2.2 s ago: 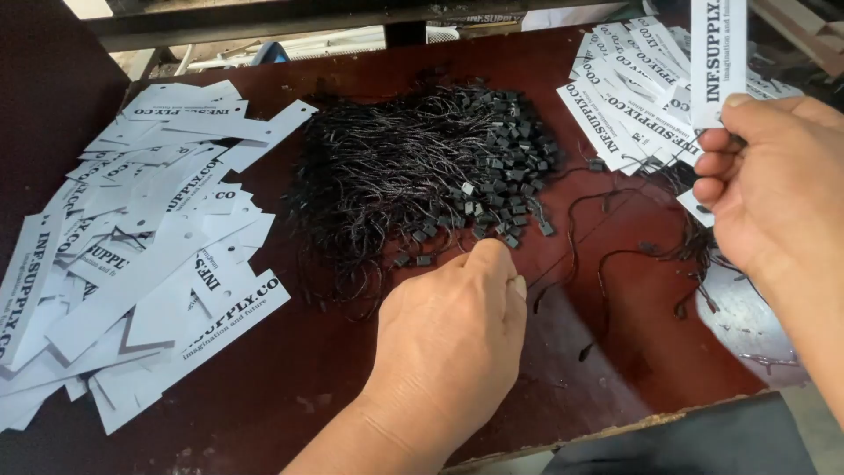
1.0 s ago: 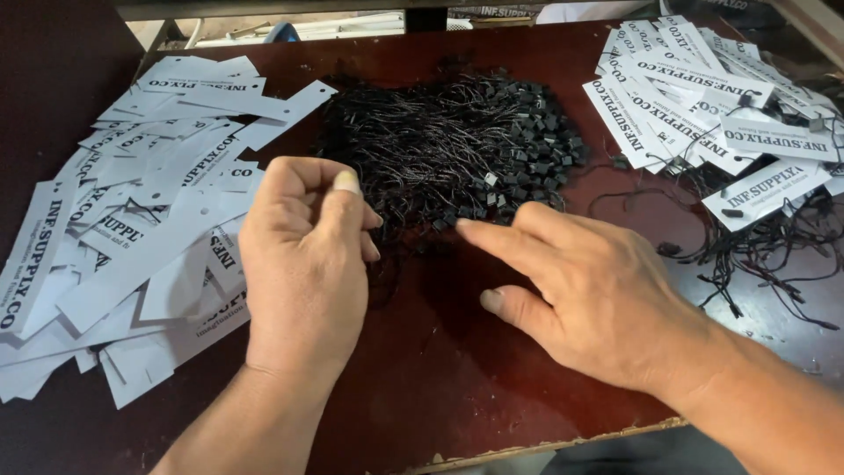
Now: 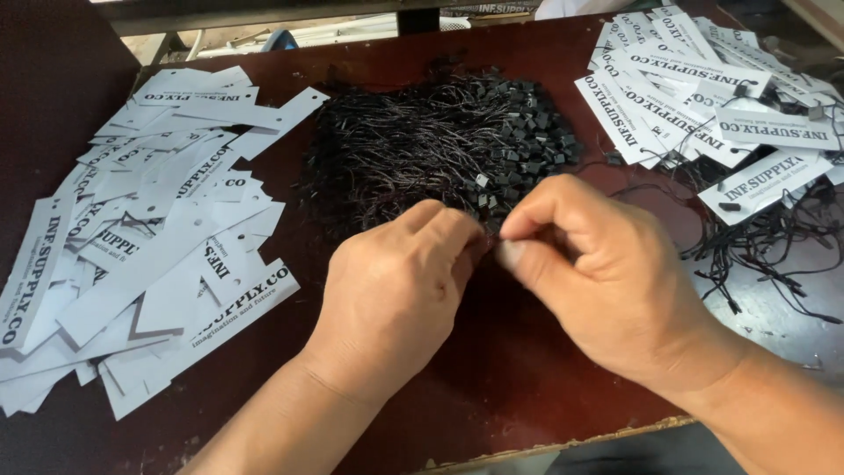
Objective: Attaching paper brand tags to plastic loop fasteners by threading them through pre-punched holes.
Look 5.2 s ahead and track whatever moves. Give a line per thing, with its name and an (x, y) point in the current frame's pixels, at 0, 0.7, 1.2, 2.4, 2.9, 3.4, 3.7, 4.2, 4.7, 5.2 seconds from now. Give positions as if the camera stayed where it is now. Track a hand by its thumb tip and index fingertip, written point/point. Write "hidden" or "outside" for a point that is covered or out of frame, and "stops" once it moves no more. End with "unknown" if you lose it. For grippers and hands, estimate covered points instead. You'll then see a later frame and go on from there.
white paper brand tag: (139, 270) (139, 270) (139, 270) (139, 270) (139, 270) hidden hidden hidden hidden (229, 211)
black string loop fastener: (493, 240) (559, 228) (576, 185) (468, 203) (488, 209) (493, 257) stops
left hand: (471, 238)/(469, 246) (565, 235)/(537, 186) (467, 196)/(473, 206) (462, 198)/(477, 153) (464, 213)/(493, 173) (212, 196)/(194, 162) (233, 207)/(207, 195) (229, 204)/(197, 179) (217, 196)/(222, 144) (258, 159)/(253, 169)
right hand: (505, 248)/(510, 244) (556, 240)/(553, 232) (678, 179)/(685, 160) (471, 243)/(469, 194) (500, 235)/(497, 245) (491, 228)/(493, 240) stops

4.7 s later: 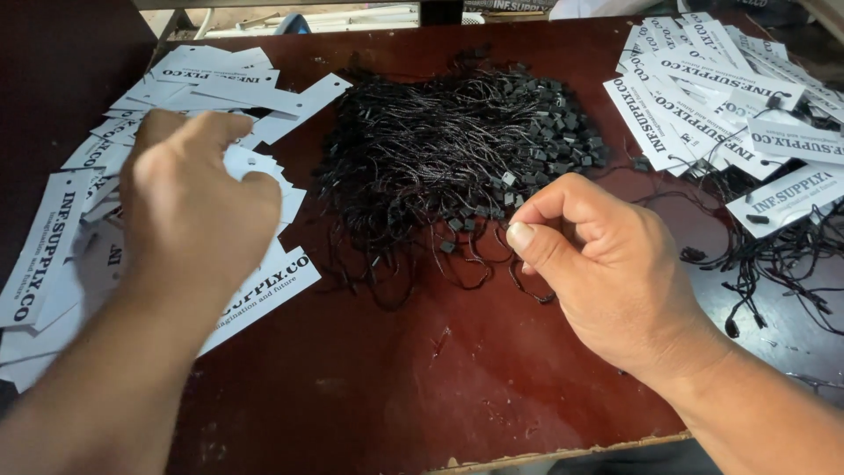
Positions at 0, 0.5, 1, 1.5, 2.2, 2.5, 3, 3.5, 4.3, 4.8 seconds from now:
white paper brand tag: hidden (256, 196) (262, 152) (394, 239) (509, 287) (540, 306) (587, 309) (602, 292) (698, 141) (781, 135)
black string loop fastener: (518, 261) (519, 262) (517, 262) (519, 240) (526, 227) (524, 222) (513, 214) (501, 212) (518, 228) (607, 236)
left hand: (240, 180)/(246, 127) (282, 144)/(277, 155) (227, 83)/(208, 55) (400, 185)/(379, 172) (516, 237)/(527, 222) (504, 225)/(524, 230) (507, 216)/(492, 235) (472, 215)/(480, 233) (480, 207)/(465, 240) (534, 284)/(516, 309)
right hand: (518, 229)/(521, 242) (518, 229)/(520, 242) (517, 230)/(519, 241) (525, 217)/(529, 238) (533, 219)/(531, 232) (526, 220)/(522, 232) (520, 255)/(510, 213) (536, 262)/(520, 236) (580, 198)/(563, 182) (703, 189)/(710, 203)

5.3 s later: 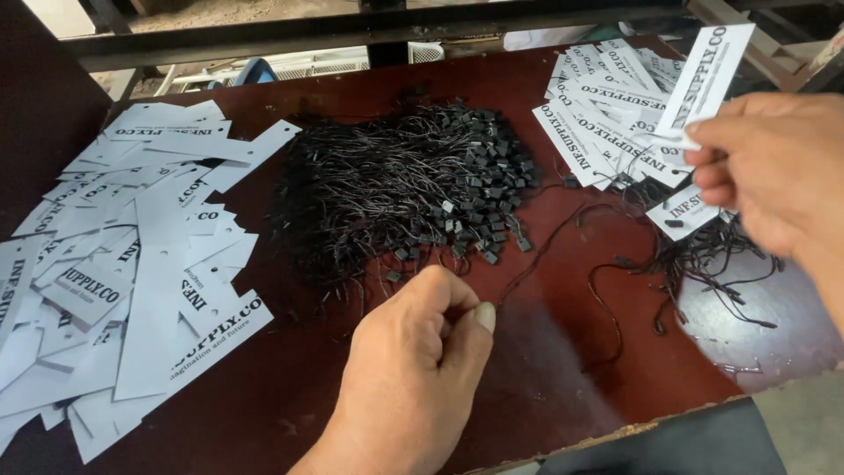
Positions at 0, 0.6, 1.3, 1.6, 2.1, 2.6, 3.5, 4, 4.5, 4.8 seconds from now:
white paper brand tag: (700, 92) (668, 108) stops
black string loop fastener: hidden hidden (487, 246) (487, 248) (475, 253) (467, 253) (487, 231) (495, 225) (522, 214) (559, 187)
left hand: (480, 313)/(464, 334) (406, 277)/(404, 302) (416, 293)/(408, 313) (418, 295)/(406, 315) (426, 289)/(415, 312) (422, 222)/(421, 235) (463, 250)/(479, 206) (468, 234)/(474, 231) (502, 244)/(484, 255) (443, 209)/(452, 214)
right hand: (693, 135)/(698, 143) (500, 245)/(490, 241) (487, 256)/(485, 238) (491, 258)/(500, 256) (490, 251)/(507, 275) (479, 254)/(494, 254) (499, 237)/(496, 226) (514, 220)/(517, 221) (544, 203)/(542, 194) (669, 165)/(677, 153)

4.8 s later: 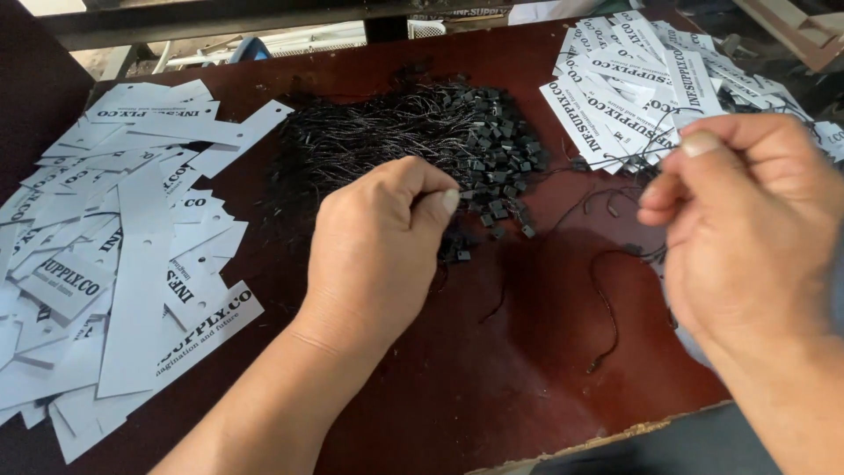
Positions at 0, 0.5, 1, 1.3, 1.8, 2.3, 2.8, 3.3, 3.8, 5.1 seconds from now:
white paper brand tag: (135, 313) (135, 313) (135, 313) (135, 313) (155, 315) (178, 318) (201, 321) (432, 336) (450, 312) (462, 347)
black string loop fastener: (567, 172) (498, 217) (471, 240) (474, 269) (475, 296) (475, 298) (477, 293) (455, 256) (467, 240) (445, 247)
left hand: (441, 196)/(451, 202) (421, 197)/(441, 196) (464, 221)/(457, 151) (338, 196)/(328, 168) (172, 246)/(120, 269) (104, 272)/(123, 265) (188, 222)/(168, 195) (442, 224)/(419, 222) (455, 241)/(474, 234) (428, 235)/(430, 262)
right hand: (688, 147)/(698, 133) (572, 231)/(557, 225) (449, 262)/(458, 276) (471, 242)/(477, 257) (476, 235)/(477, 246) (473, 243)/(475, 254) (475, 241)/(480, 251) (455, 261)/(464, 265) (472, 236)/(481, 245) (461, 277)/(459, 258)

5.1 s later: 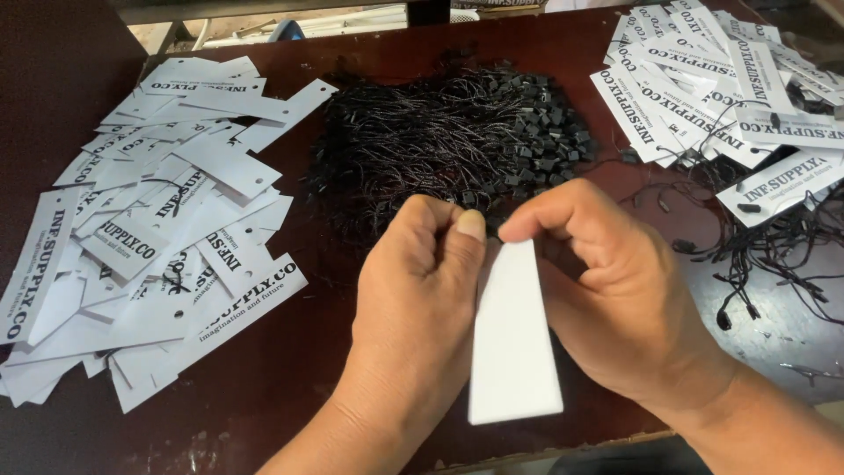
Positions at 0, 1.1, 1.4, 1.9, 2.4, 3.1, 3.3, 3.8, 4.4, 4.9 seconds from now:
white paper brand tag: (514, 330) (837, 44) (815, 97) stops
black string loop fastener: (493, 231) (626, 203) (624, 206) hidden hidden hidden hidden hidden hidden hidden
black string loop fastener: hidden hidden hidden hidden (543, 217) (531, 225) (532, 220) (546, 205) (590, 196) (550, 201)
left hand: (476, 219)/(475, 246) (540, 298)/(521, 306) (506, 276)/(516, 285) (466, 254)/(464, 270) (455, 251)/(453, 270) (460, 256)/(459, 275) (462, 258)/(460, 275) (484, 263)/(484, 263) (507, 208)/(506, 215) (535, 204)/(540, 200)
right hand: (509, 262)/(509, 243) (790, 108)/(783, 96) (779, 113)/(820, 74) (538, 230)/(523, 215) (549, 230)/(543, 209) (538, 229)/(558, 233) (536, 224)/(565, 239) (579, 211)/(570, 210) (653, 172)/(664, 160) (538, 228)/(519, 193)

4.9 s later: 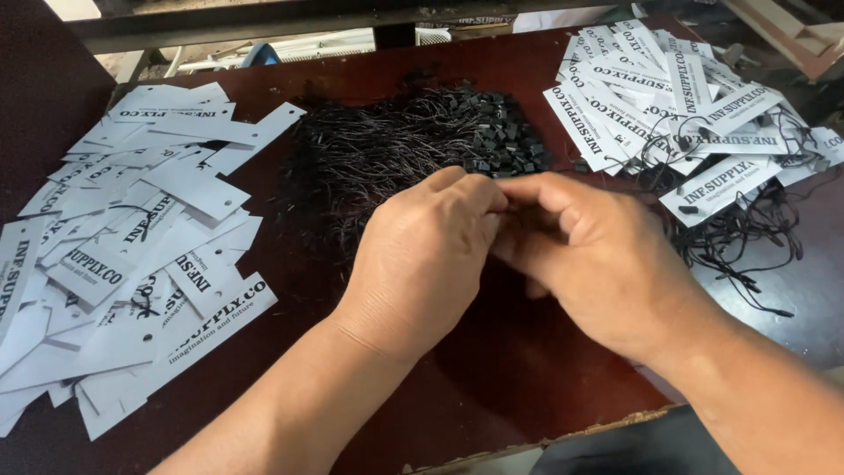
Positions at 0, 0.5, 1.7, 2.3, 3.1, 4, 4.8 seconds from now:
white paper brand tag: (195, 186) (195, 186) (195, 186) (202, 195) (273, 224) (456, 323) (479, 343)
black string loop fastener: (504, 211) (509, 208) (450, 266) (462, 270) (474, 256) (476, 242) (478, 249)
left hand: (489, 215)/(495, 211) (440, 191)/(451, 203) (376, 234)/(382, 223) (216, 193)/(197, 201) (250, 223)/(270, 212) (456, 280)/(474, 251) (463, 250)/(471, 266)
right hand: (494, 237)/(477, 205) (574, 217)/(558, 226) (455, 270)/(455, 275) (465, 257)/(470, 278) (475, 247)/(479, 256) (489, 243)/(485, 262) (468, 258)/(483, 278)

